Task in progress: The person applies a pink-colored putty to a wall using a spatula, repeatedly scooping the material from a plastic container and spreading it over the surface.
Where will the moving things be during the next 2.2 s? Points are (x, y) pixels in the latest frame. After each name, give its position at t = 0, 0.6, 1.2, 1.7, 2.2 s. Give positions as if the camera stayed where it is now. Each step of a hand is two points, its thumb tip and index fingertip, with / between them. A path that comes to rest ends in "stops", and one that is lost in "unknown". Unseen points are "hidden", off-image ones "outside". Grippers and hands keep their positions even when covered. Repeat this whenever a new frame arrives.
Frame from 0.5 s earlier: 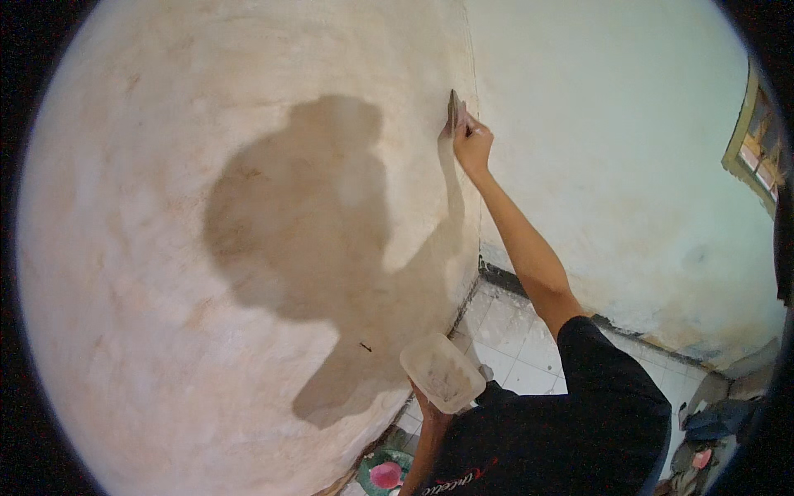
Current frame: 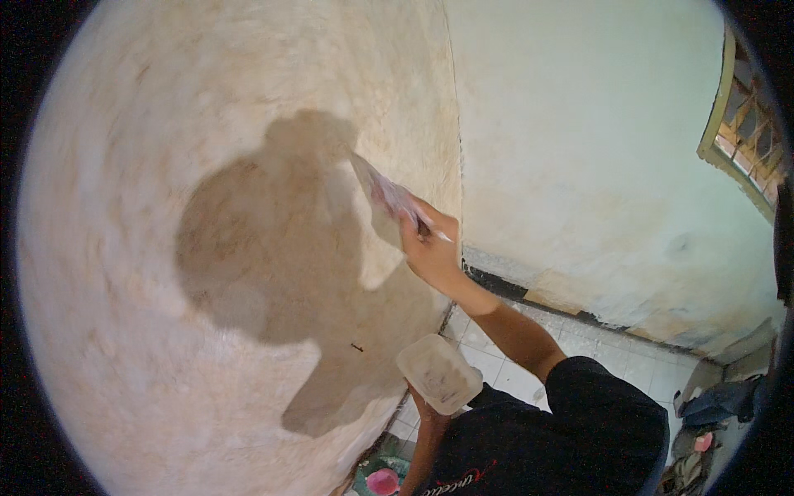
pink-stained putty spatula: (390, 196) (487, 122) (386, 93) (410, 44) (460, 43)
translucent plastic container: (439, 373) (439, 408) (439, 443) (442, 424) (421, 412)
right hand: (404, 213)/(401, 194) (493, 148)/(492, 140) (416, 130)/(399, 118) (412, 76)/(414, 68) (465, 54)/(462, 54)

